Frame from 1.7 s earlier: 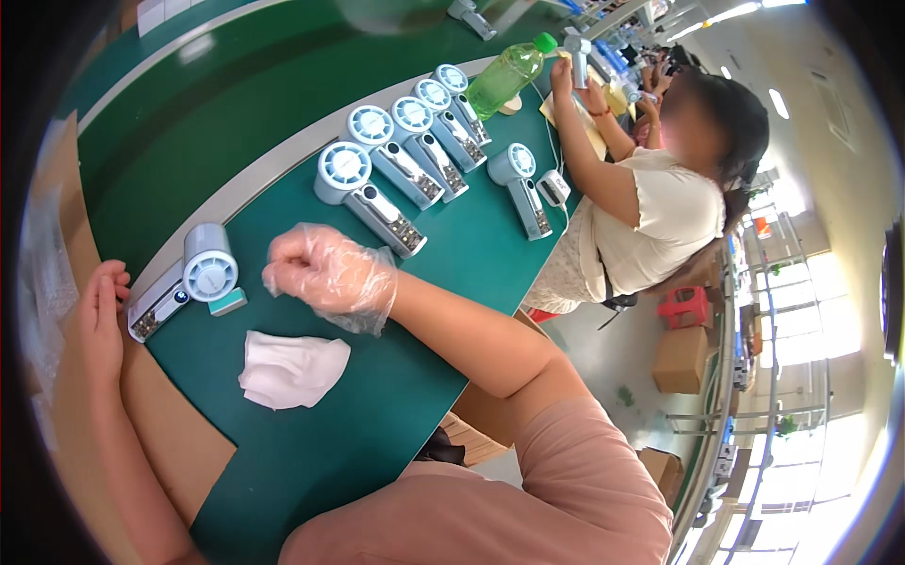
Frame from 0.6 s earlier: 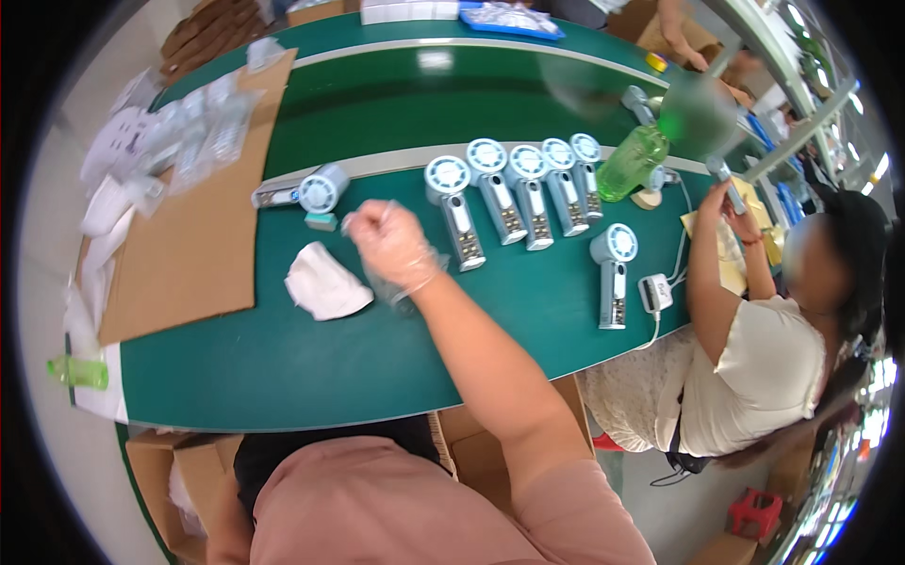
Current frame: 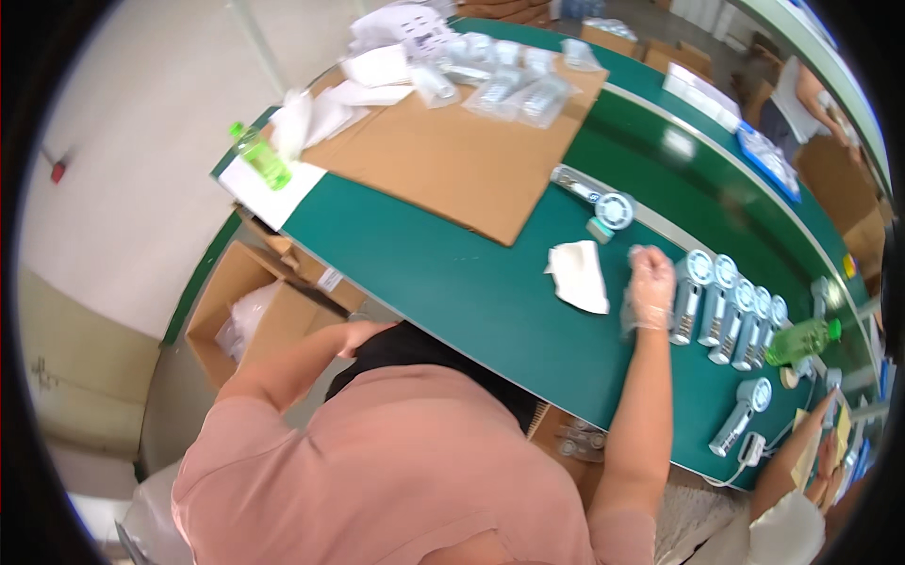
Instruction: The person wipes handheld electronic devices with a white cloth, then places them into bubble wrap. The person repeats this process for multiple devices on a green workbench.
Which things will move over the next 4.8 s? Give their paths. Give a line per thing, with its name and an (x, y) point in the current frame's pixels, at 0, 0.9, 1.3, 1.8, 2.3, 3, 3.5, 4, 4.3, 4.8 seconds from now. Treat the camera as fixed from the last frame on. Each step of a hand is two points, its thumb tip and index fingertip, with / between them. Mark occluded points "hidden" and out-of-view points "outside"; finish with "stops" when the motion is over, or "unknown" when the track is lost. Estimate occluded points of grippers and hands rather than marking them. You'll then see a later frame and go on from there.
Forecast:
white cloth: (578, 275) (578, 275) (578, 275) (578, 275) (578, 275) (578, 275) (573, 269) (596, 243) (616, 272) (608, 276)
bubble wrap bag: (376, 65) (383, 64) (385, 67) (536, 148) (531, 149) (520, 132) (515, 134) (509, 139) stops
left hand: (398, 321)/(401, 337) (399, 110)/(400, 85) (363, 83)/(357, 84) (521, 176)/(513, 173) (515, 184)/(508, 182) (513, 175)/(511, 172) (514, 174)/(509, 170) (507, 175)/(505, 168) (560, 147)/(586, 95) (469, 295)/(489, 300)
right hand: (638, 249)/(639, 269) (637, 255)/(637, 271) (632, 254)/(630, 274) (630, 253)/(629, 269) (628, 264)/(624, 275) (614, 270)/(623, 265) (581, 298)/(576, 273) (611, 259)/(600, 244) (636, 254)/(628, 248) (632, 243)/(626, 242)

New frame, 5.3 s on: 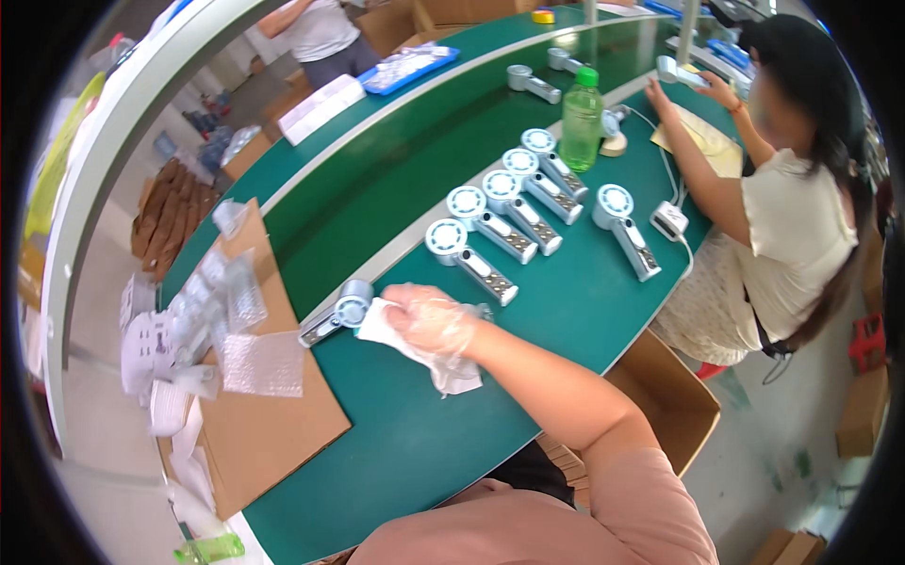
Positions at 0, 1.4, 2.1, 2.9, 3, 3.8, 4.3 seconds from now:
white cloth: (417, 346) (438, 354) (444, 321) (434, 307) (432, 307) (423, 320) (429, 411)
bubble wrap bag: (263, 363) (263, 363) (263, 363) (263, 384) (262, 389) (173, 428) (213, 436)
left hand: (353, 536)/(356, 528) (362, 538)/(366, 539) (319, 478)/(327, 471) (315, 389)/(294, 371) (316, 396)/(296, 378) (180, 442)/(174, 437) (292, 425)/(284, 405)
right hand: (390, 312)/(388, 307) (401, 332)/(408, 322) (420, 281)/(430, 261) (432, 282)/(426, 267) (429, 282)/(425, 267) (412, 282)/(419, 285) (425, 405)/(428, 407)

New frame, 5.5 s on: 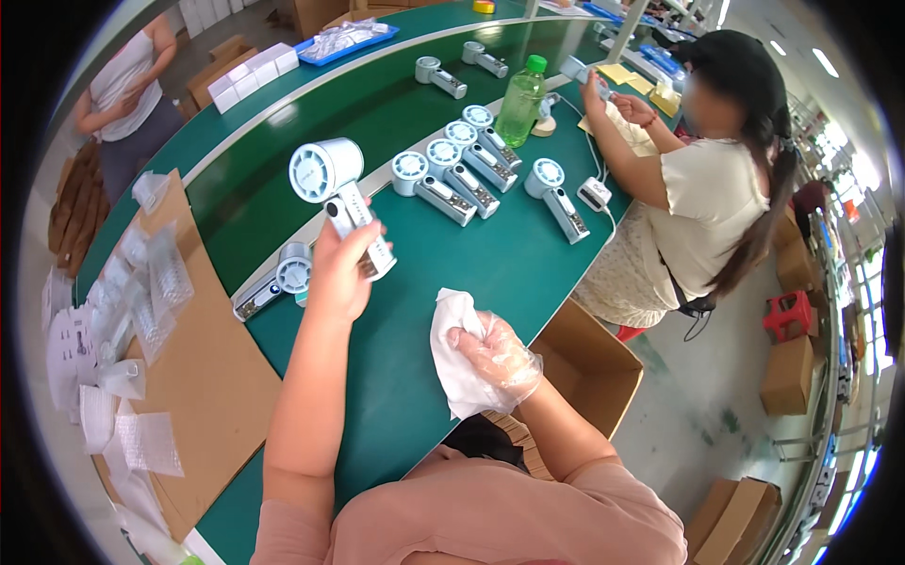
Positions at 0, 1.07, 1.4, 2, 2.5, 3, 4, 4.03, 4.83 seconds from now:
white cloth: (460, 356) (562, 187) (410, 330) (409, 355) (392, 357) (399, 388) (343, 417) (343, 417) (316, 451)
light blue handheld fan: (344, 205) (404, 267) (410, 386) (424, 389) (435, 329) (418, 319) (284, 393) (284, 393) (263, 386)
bubble wrap bag: (149, 441) (149, 441) (149, 441) (149, 441) (149, 441) (149, 441) (212, 376) (210, 378) (193, 308)
left hand: (371, 223)/(365, 204) (403, 283)/(409, 268) (412, 384)/(421, 367) (403, 431)/(402, 393) (418, 402)/(411, 376) (304, 433)/(305, 419) (251, 379)/(256, 385) (248, 379)/(252, 385) (276, 408)/(269, 382)
right hand: (454, 336)/(448, 337) (560, 213)/(551, 193) (421, 350)/(411, 291) (435, 333)/(406, 333) (422, 360)/(410, 342) (398, 394)/(397, 348) (317, 405)/(322, 392) (317, 402)/(324, 391) (307, 419)/(298, 401)

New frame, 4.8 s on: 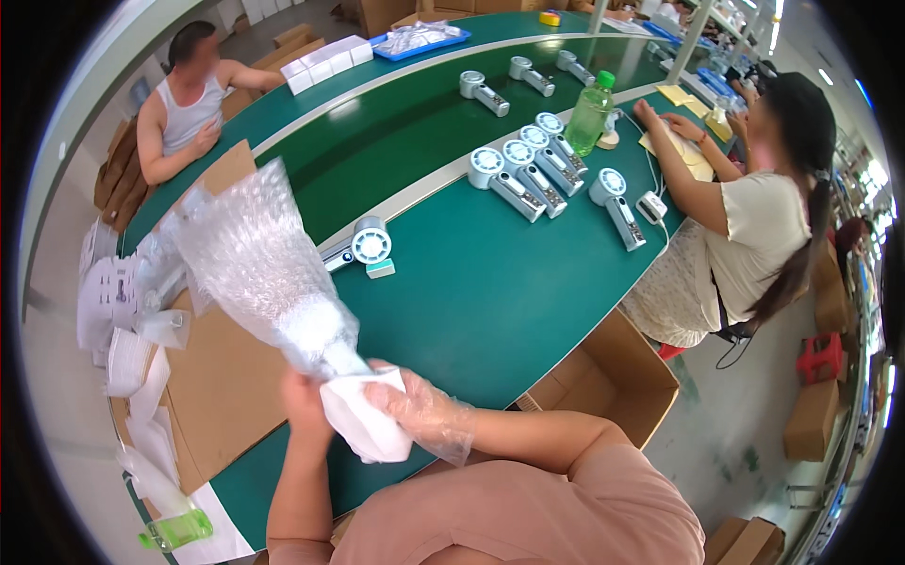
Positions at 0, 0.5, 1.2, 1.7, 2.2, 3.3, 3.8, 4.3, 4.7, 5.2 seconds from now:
white cloth: (366, 414) (400, 428) (415, 356) (494, 295) (598, 243) (582, 245) (584, 237) (508, 329) (556, 323) (459, 326)
light blue handheld fan: (325, 343) (358, 369) (228, 258) (240, 229) (224, 205) (230, 219) stops
bubble wrap bag: (264, 261) (322, 342) (231, 256) (241, 225) (224, 203) (231, 217) stops
light blue handheld fan: (484, 92) (484, 92) (484, 92) (484, 92) (484, 92) (455, 102) (428, 90) (505, 305) (490, 326) (492, 286)
left hand: (331, 369)/(327, 344) (342, 377)/(344, 369) (195, 242)/(196, 236) (269, 265)/(263, 247) (244, 244)/(238, 226) (485, 131)/(473, 113) (423, 103)/(413, 100) (487, 361)/(489, 343) (451, 390)/(471, 356) (448, 385)/(461, 386)
right hand: (367, 378)/(355, 365) (395, 435)/(382, 364) (425, 324)/(415, 302) (508, 259)/(505, 261) (588, 222)/(551, 210) (600, 196)/(547, 208) (603, 193)/(559, 189) (547, 247)/(531, 229) (503, 293)/(478, 274) (472, 307)/(453, 278)

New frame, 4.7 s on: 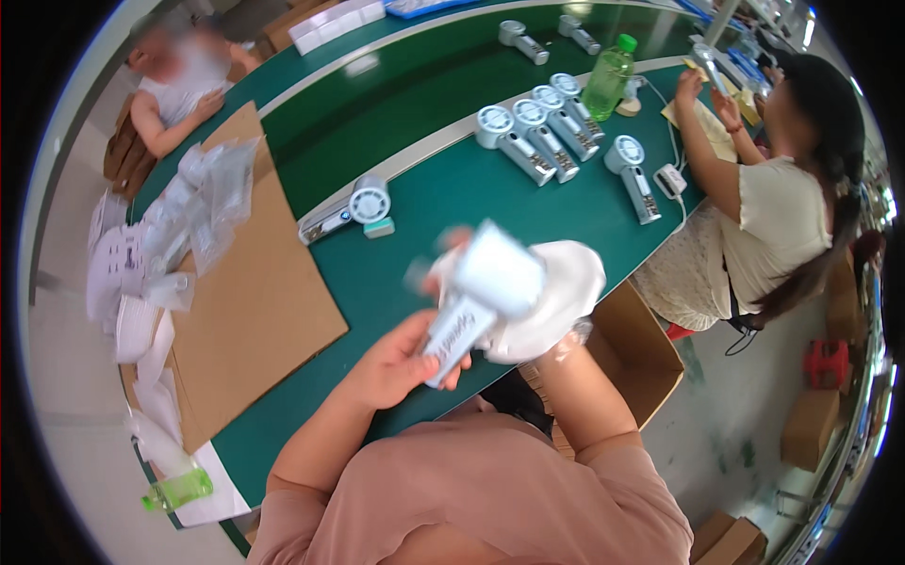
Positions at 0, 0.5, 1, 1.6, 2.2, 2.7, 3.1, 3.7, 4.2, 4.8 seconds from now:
white cloth: (554, 297) (451, 293) (441, 322) (415, 343) (406, 364) (414, 357) (381, 360) (361, 364) (355, 369) (345, 397)
light blue handheld fan: (479, 297) (464, 266) (448, 244) (393, 272) (347, 316) (358, 312) (311, 338) (293, 313) (330, 309) (272, 384)
bubble wrap bag: hidden (119, 354) (119, 358) (224, 319) (237, 332) (240, 328) (234, 341) (239, 254) (303, 274) (254, 418)
left hand: (436, 361)/(462, 325) (438, 353)/(453, 354) (161, 320)/(148, 324) (300, 322)/(291, 331) (320, 330)/(313, 327) (315, 322)/(312, 322) (293, 312)/(296, 314) (308, 320)/(294, 296) (321, 317)/(309, 299) (273, 344)/(279, 350)
right hand: (498, 260)/(475, 239) (461, 276)/(448, 242) (441, 317)/(448, 271) (418, 331)/(419, 291) (395, 343)/(395, 316) (402, 338)/(406, 312) (358, 343)/(365, 338) (352, 333)/(351, 347) (350, 347)/(346, 341) (358, 396)/(350, 388)

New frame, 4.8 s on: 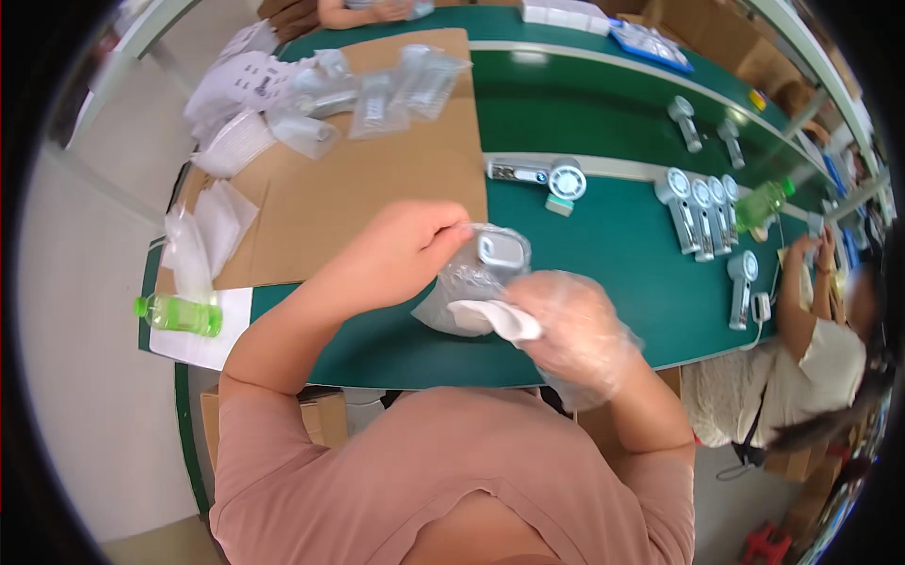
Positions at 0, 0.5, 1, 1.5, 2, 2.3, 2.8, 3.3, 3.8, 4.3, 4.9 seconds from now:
white cloth: (498, 319) (569, 268) (611, 260) (662, 251) (672, 269) (640, 259) (626, 275) (654, 273) (637, 279) (662, 260) (622, 253)
light blue handheld fan: (488, 264) (416, 145) (435, 98) (410, 78) (418, 85) stops
bubble wrap bag: (470, 282) (415, 148) (438, 96) (412, 75) (420, 85) stops
green plastic bottle: (180, 315) (180, 315) (180, 315) (180, 315) (180, 315) (172, 320) (522, 268) (584, 326) (463, 281) (181, 320) (533, 311)
left hand: (465, 234)/(456, 243) (382, 156)/(386, 149) (427, 139)/(431, 123) (417, 126)/(416, 105) (226, 274)/(182, 291) (179, 304)/(158, 321) (509, 274)/(526, 259) (599, 293)/(599, 328) (466, 331)/(481, 258) (192, 306)/(170, 325) (539, 272)/(553, 313)
right hand: (510, 324)/(511, 313) (584, 256)/(586, 231) (633, 241)/(611, 236) (668, 243)/(644, 217) (663, 246)/(640, 220) (651, 244)/(613, 221) (662, 255)/(628, 230) (663, 258)/(646, 242) (674, 272)/(650, 237) (693, 255)/(672, 232) (651, 236)/(620, 214)

